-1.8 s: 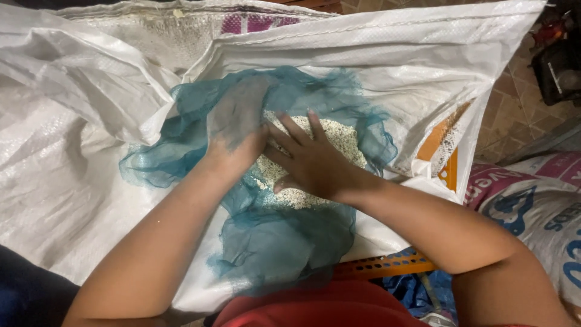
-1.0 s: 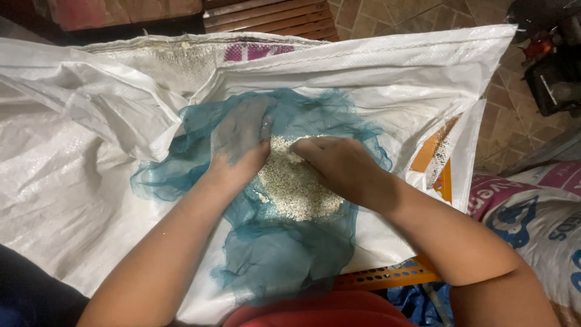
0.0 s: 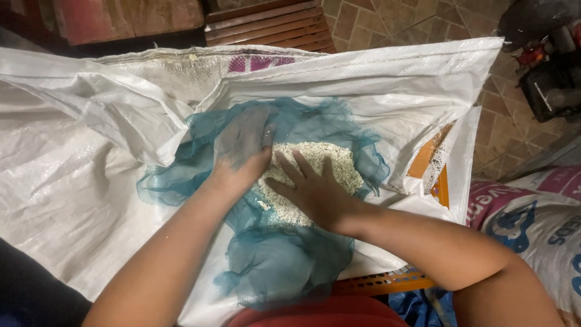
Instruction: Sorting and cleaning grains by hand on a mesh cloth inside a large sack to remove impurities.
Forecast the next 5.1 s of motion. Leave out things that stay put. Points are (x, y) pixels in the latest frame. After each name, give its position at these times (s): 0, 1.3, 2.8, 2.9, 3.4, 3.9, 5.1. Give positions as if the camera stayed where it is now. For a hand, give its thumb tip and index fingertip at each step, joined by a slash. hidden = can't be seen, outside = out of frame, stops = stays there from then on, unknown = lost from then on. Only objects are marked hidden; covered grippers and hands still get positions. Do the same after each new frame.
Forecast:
left hand: (277, 124)/(268, 118) (287, 148)/(277, 128) (290, 176)/(297, 176) (292, 176)/(297, 175) (292, 143)/(284, 142) (265, 151)/(284, 127) (261, 148)/(283, 128)
right hand: (309, 204)/(268, 180) (295, 169)/(289, 139) (290, 143)/(288, 109) (290, 143)/(290, 111) (296, 147)/(296, 120) (314, 206)/(290, 169) (300, 177)/(299, 165)

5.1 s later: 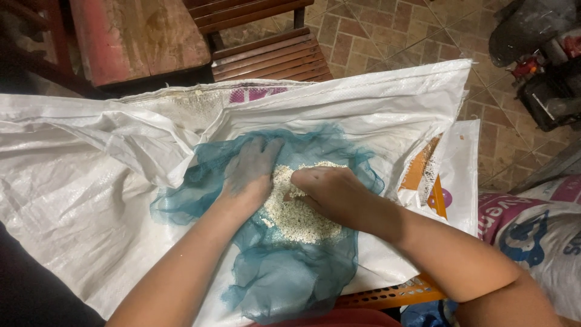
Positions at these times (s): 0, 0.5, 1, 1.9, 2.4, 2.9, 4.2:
left hand: (261, 168)/(281, 148) (259, 172)/(281, 146) (259, 172)/(281, 147) (264, 182)/(279, 149) (263, 176)/(279, 147) (261, 171)/(279, 146) (302, 218)/(324, 196)
right hand: (299, 192)/(297, 182) (310, 234)/(275, 197) (308, 197)/(294, 193) (300, 188)/(296, 185) (313, 206)/(295, 197) (298, 181)/(296, 174) (293, 148)/(285, 137)

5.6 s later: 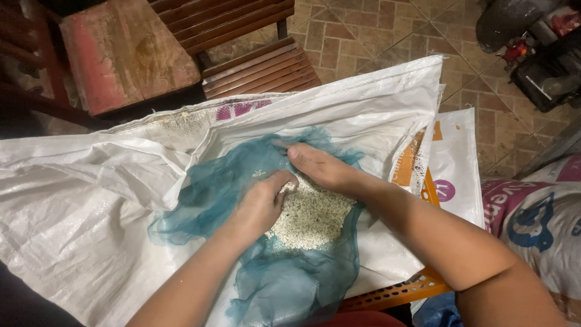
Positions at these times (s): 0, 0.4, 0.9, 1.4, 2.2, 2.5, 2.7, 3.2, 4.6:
left hand: (286, 190)/(297, 184) (286, 194)/(295, 191) (276, 185)/(286, 171) (257, 169)/(271, 143) (269, 159)/(269, 143) (269, 161)/(271, 144) (269, 161)/(270, 143) (265, 162)/(272, 146) (275, 172)/(272, 151)
right hand: (286, 143)/(270, 146) (285, 143)/(271, 147) (280, 147)/(272, 147) (287, 181)/(284, 172) (282, 275)/(258, 278) (272, 254)/(251, 249) (273, 260)/(254, 250) (279, 229)/(260, 230) (269, 239)/(263, 222)

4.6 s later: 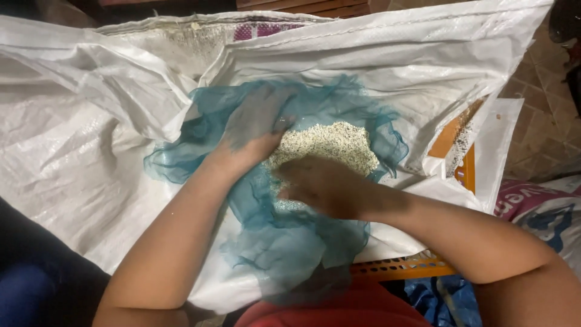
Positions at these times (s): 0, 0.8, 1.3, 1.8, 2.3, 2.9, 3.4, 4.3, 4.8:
pile of pale grains: (322, 163) (317, 167) (323, 165) (313, 169) (316, 170) (312, 163) (315, 163) (312, 170) (319, 164)
left hand: (294, 120)/(295, 95) (288, 109)/(289, 96) (289, 98)/(287, 92) (289, 101)/(282, 87) (283, 91)/(285, 80) (300, 116)/(289, 88) (294, 181)/(298, 145) (295, 150)/(286, 144) (295, 152)/(298, 148)
right hand: (279, 193)/(273, 173) (304, 168)/(303, 157) (307, 188)/(280, 168) (316, 139)/(306, 130) (298, 140)/(299, 130) (334, 181)/(316, 124) (331, 162)/(320, 135) (307, 153)/(313, 133) (310, 156)/(312, 149)

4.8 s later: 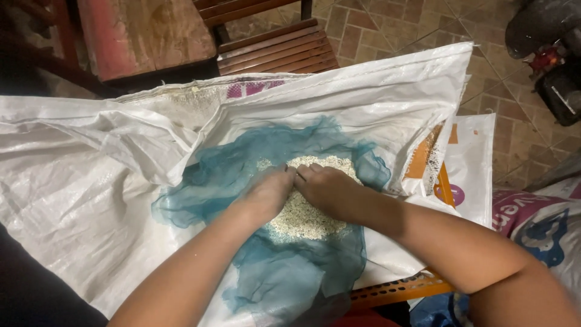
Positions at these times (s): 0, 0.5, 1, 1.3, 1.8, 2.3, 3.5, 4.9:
left hand: (287, 188)/(289, 183) (292, 173)/(282, 171) (284, 167)/(275, 158) (280, 164)/(272, 150) stops
right hand: (300, 190)/(302, 183) (297, 165)/(308, 164) (295, 171)/(299, 164) (302, 217)/(281, 187) (299, 181)/(293, 173) (309, 213)/(276, 189) (287, 180)/(296, 173) (307, 193)/(309, 194)

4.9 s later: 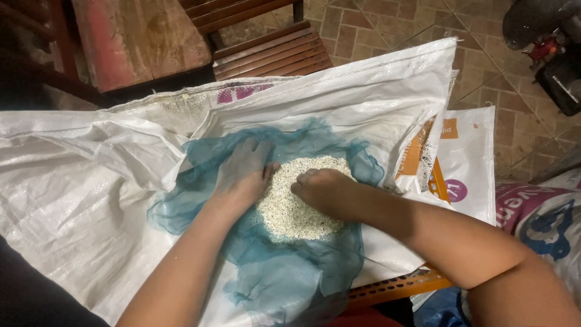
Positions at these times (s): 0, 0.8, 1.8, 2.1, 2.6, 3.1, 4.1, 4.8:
left hand: (276, 166)/(271, 151) (276, 165)/(271, 150) (273, 165)/(272, 151) (276, 164)/(271, 152) (276, 165)/(271, 153) (276, 165)/(271, 151) (301, 218)/(297, 178) (305, 193)/(298, 188)
right hand: (307, 194)/(308, 195) (296, 176)/(287, 164) (310, 222)/(270, 198) (303, 205)/(295, 205) (294, 180)/(293, 166) (293, 186)/(287, 176) (328, 222)/(305, 172) (318, 189)/(311, 185)

